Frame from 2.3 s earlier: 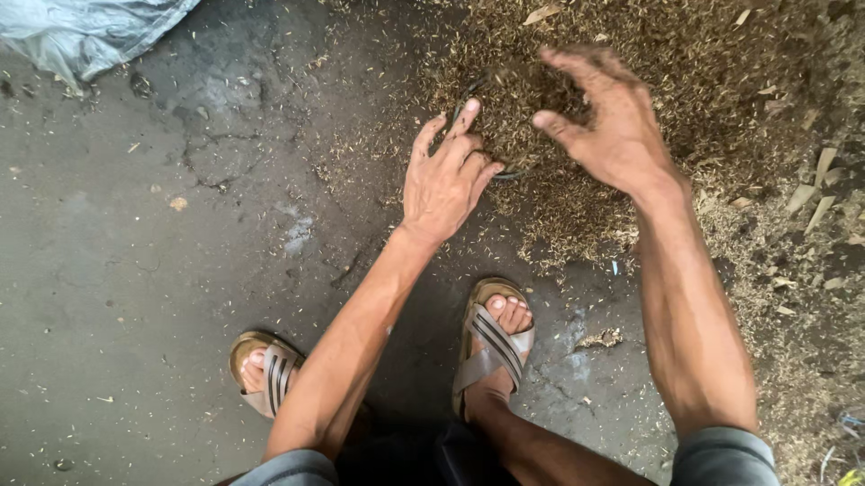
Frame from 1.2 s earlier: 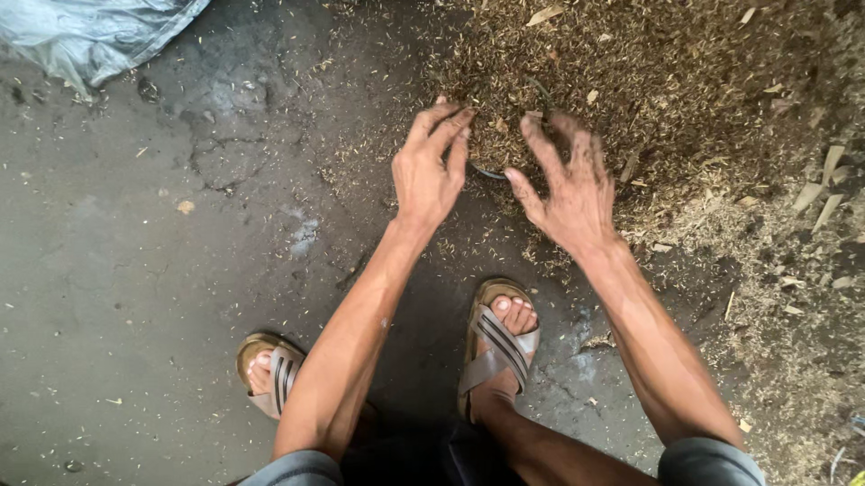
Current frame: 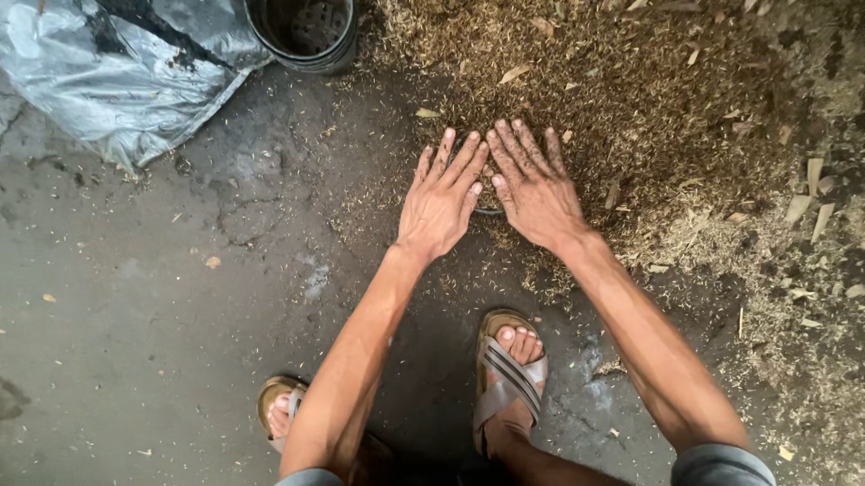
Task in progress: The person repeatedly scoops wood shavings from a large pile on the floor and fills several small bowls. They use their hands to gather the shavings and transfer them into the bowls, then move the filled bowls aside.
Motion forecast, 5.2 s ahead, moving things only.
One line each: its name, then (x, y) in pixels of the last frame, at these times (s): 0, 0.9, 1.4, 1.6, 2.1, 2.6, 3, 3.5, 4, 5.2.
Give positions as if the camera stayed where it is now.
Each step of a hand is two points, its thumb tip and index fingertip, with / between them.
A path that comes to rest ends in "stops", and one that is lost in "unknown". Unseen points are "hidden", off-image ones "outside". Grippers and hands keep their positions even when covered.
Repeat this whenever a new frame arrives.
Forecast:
small black plastic pot: (489, 173) (489, 173) (489, 173) (489, 173) (489, 173) (489, 173) (489, 173) (477, 168) (467, 159) outside
left hand: (476, 186)/(482, 144) (468, 176)/(444, 125) (471, 183)/(454, 134) (482, 195)/(470, 146) (455, 175)/(441, 134) (460, 176)/(445, 139) (470, 186)/(468, 144) (449, 175)/(428, 145) (415, 150)/(463, 129) (259, 393)/(270, 368)
right hand: (497, 178)/(493, 133) (482, 166)/(499, 109) (485, 202)/(491, 141) (493, 199)/(504, 142) (481, 202)/(476, 154) (511, 182)/(494, 165) (503, 182)/(507, 135) (519, 161)/(527, 139) (532, 150)/(523, 139) (121, 427)/(113, 417)

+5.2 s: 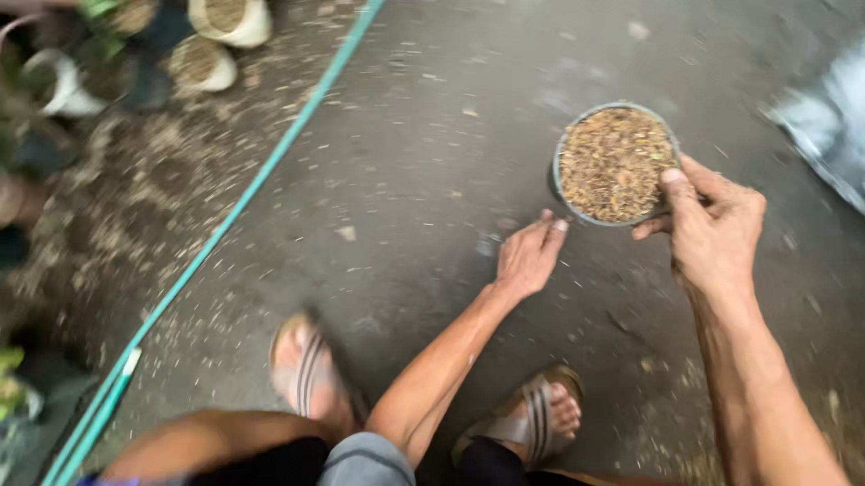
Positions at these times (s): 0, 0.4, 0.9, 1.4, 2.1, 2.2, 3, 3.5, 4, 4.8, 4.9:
small black plastic pot: (615, 165) (272, 70) (214, 101) (204, 108) hidden hidden hidden hidden hidden hidden hidden
small black plastic pot: outside outside outside outside outside outside (775, 226) (688, 226) (701, 337) (692, 338) (691, 338)
left hand: (558, 226)/(561, 222) (383, 200)/(355, 166) (381, 227)/(357, 183) (381, 237)/(358, 191) (511, 208)/(509, 209) (554, 237)/(550, 235) (740, 265)/(746, 251) (734, 224)/(735, 208) (756, 314)/(731, 306) (745, 306)/(720, 299) (745, 305)/(719, 298)
right hand: (668, 167)/(660, 147) (302, 53)/(301, 53) (227, 76)/(232, 80) (230, 90)/(238, 99) (637, 209)/(641, 200) (724, 200)/(721, 207) unknown

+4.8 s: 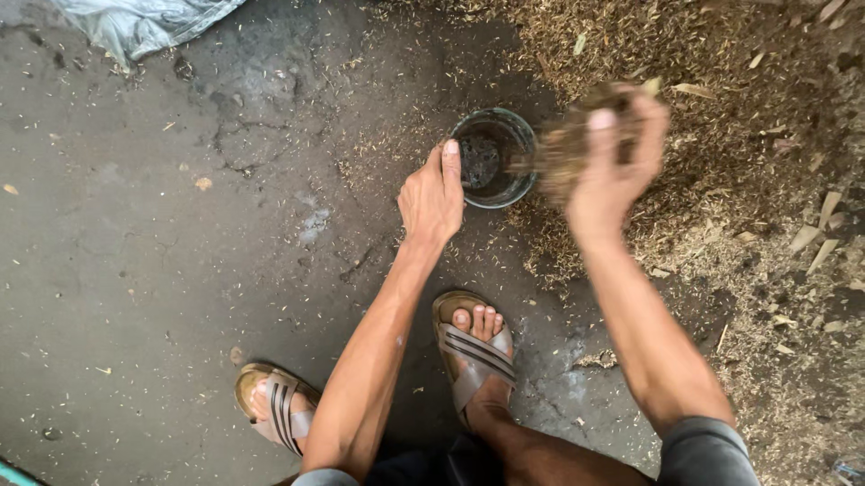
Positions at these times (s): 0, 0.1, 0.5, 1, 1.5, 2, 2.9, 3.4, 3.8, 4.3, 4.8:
left hand: (450, 145)/(447, 140) (448, 145)/(446, 141) (445, 147)/(449, 151) (445, 146)/(451, 152) (445, 147)/(449, 149) (449, 146)/(449, 149) (453, 149)/(452, 152) (446, 145)/(449, 152) (443, 145)/(439, 125) (436, 142)/(442, 125) (431, 142)/(440, 123)
right hand: (601, 123)/(613, 110) (556, 127)/(573, 109) (580, 188)/(623, 158) (605, 167)/(630, 150) (556, 114)/(567, 96) (525, 128)/(513, 111) (588, 112)/(613, 80) (591, 153)/(614, 134) (581, 111)/(588, 91) (508, 158)/(512, 127) (492, 132)/(512, 84)

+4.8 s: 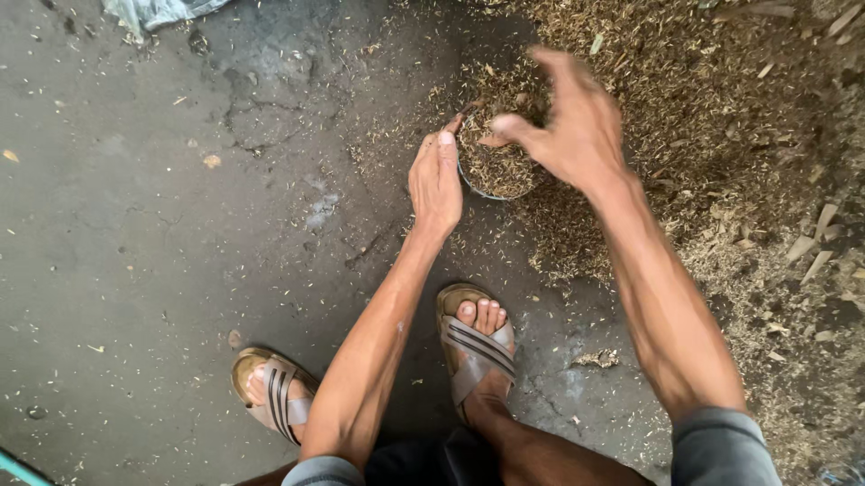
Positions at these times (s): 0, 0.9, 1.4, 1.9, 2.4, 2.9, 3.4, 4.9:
left hand: (443, 135)/(452, 116) (450, 132)/(458, 119) (476, 143)/(473, 106) (486, 156)/(495, 120) (476, 150)/(479, 109) (462, 139)/(457, 107) (466, 140)/(467, 107) (460, 126)/(459, 118)
right hand: (506, 128)/(529, 80) (510, 128)/(501, 91) (566, 96)/(564, 53) (523, 146)/(531, 95) (512, 134)/(513, 85) (463, 206)/(475, 137) (502, 167)/(504, 112) (490, 209)/(487, 161)

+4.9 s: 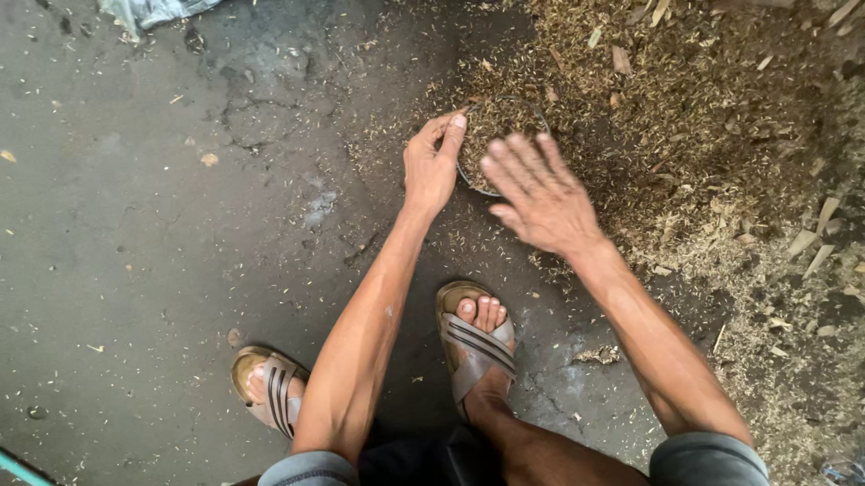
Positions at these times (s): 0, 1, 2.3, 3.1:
small black plastic pot: (503, 146) (505, 144) (499, 141) (532, 70)
left hand: (459, 120)/(458, 113) (460, 124)/(459, 110) (467, 148)/(442, 109) (455, 115)/(487, 111)
right hand: (490, 203)/(486, 154) (593, 154)/(591, 118) (523, 133)/(531, 91) (592, 77)/(569, 96)

